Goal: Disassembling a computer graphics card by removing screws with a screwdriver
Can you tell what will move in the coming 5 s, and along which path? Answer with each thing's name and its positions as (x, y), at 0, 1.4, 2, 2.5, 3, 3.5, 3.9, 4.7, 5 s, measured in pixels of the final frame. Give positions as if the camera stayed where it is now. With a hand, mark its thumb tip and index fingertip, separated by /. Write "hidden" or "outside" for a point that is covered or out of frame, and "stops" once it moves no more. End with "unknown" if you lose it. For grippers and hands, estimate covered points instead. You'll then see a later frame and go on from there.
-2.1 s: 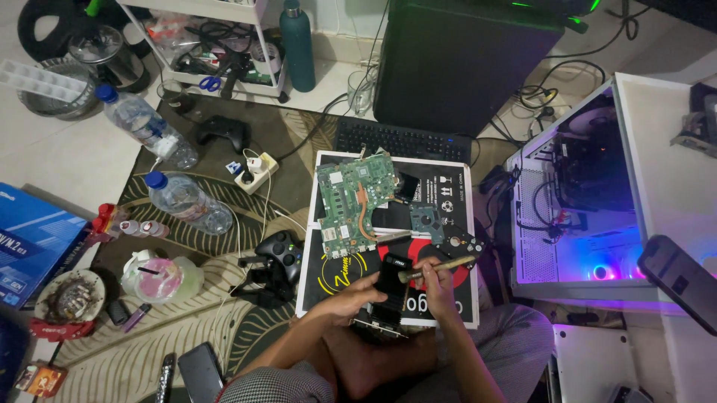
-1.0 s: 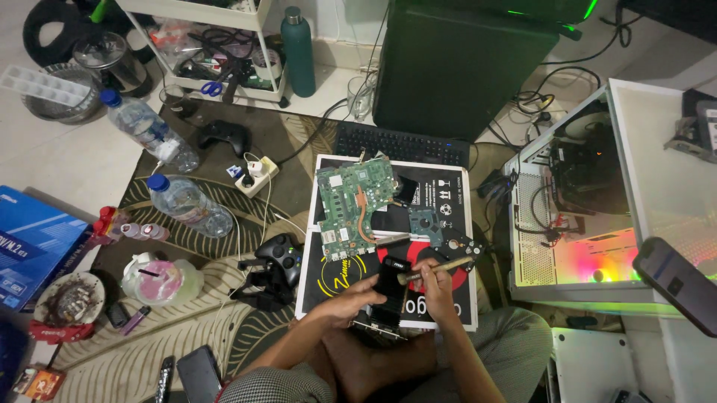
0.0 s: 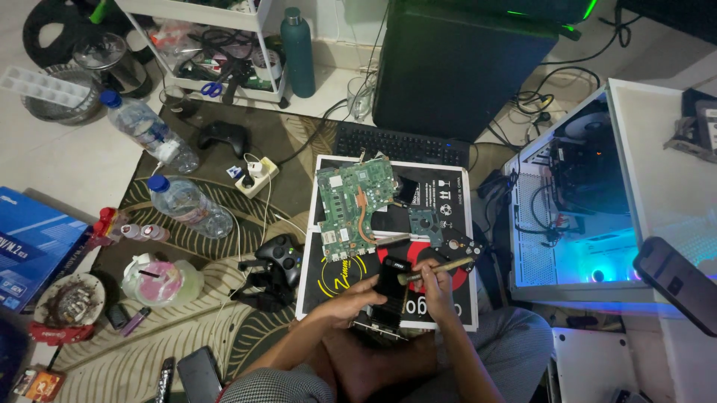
small wooden-handled brush: (435, 269) (415, 289) stops
right hand: (425, 265)/(414, 270) (394, 289)/(389, 291) (396, 287)/(392, 294) (397, 291)/(389, 289) stops

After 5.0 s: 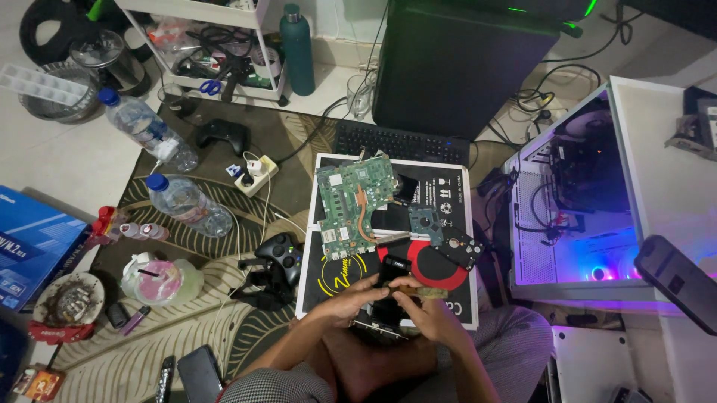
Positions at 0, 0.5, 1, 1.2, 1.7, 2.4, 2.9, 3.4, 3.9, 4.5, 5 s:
small wooden-handled brush: (418, 292) (417, 291) (418, 291) (418, 291) (418, 291) (418, 292) (419, 282) (423, 274) (410, 292) (421, 281) (424, 275)
right hand: (396, 293)/(389, 287) (396, 292)/(389, 287) (397, 292)/(389, 287) (397, 291)/(389, 286) (397, 293)/(390, 285) (398, 293)/(391, 290) (401, 281)/(393, 282) (404, 276)/(400, 277) (387, 298)/(382, 296) (402, 284)/(397, 287) (405, 276)/(399, 279)

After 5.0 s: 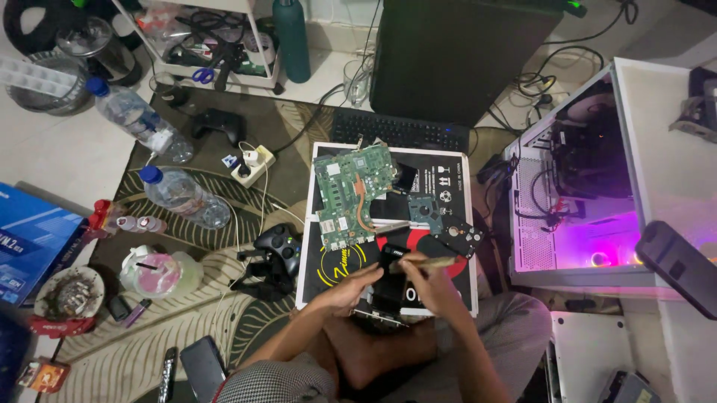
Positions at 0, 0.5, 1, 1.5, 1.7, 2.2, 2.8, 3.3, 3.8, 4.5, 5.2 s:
left hand: (380, 272)/(379, 265) (386, 273)/(381, 266) (385, 270)/(379, 263) (384, 275)/(378, 265) (395, 278)/(387, 260) (396, 285)/(387, 260) (395, 285)/(390, 262) (393, 283)/(387, 260) (392, 283)/(385, 259) (383, 283)/(376, 264) (383, 284)/(377, 264)
right hand: (405, 265)/(399, 268) (397, 274)/(393, 275) (404, 267)/(397, 268) (413, 264)/(401, 265) (413, 265)/(401, 266) (413, 264)/(402, 265) (413, 265)/(402, 267) (413, 266)/(402, 267) (412, 265)/(402, 266) (413, 262)/(404, 267) (420, 264)/(407, 266)

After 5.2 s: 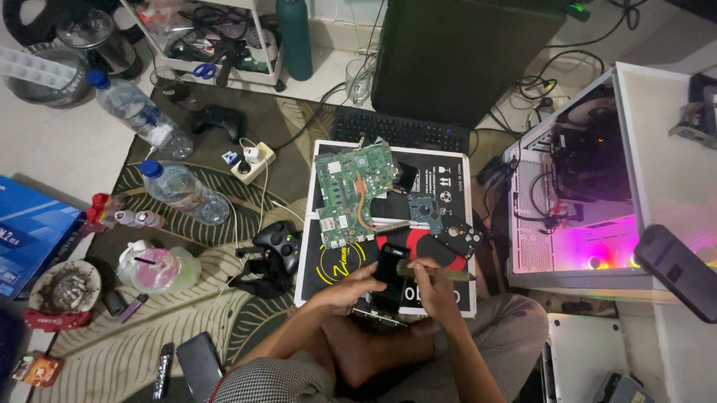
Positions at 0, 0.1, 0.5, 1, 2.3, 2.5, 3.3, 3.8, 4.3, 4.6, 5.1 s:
right hand: (420, 263)/(407, 265) (413, 270)/(404, 274) (404, 276)/(397, 281) (411, 272)/(402, 276) (415, 268)/(404, 271) (415, 268)/(404, 271) (411, 271)/(402, 276) (410, 269)/(400, 269) (407, 273)/(398, 275) (407, 273)/(397, 274) (408, 268)/(398, 268)

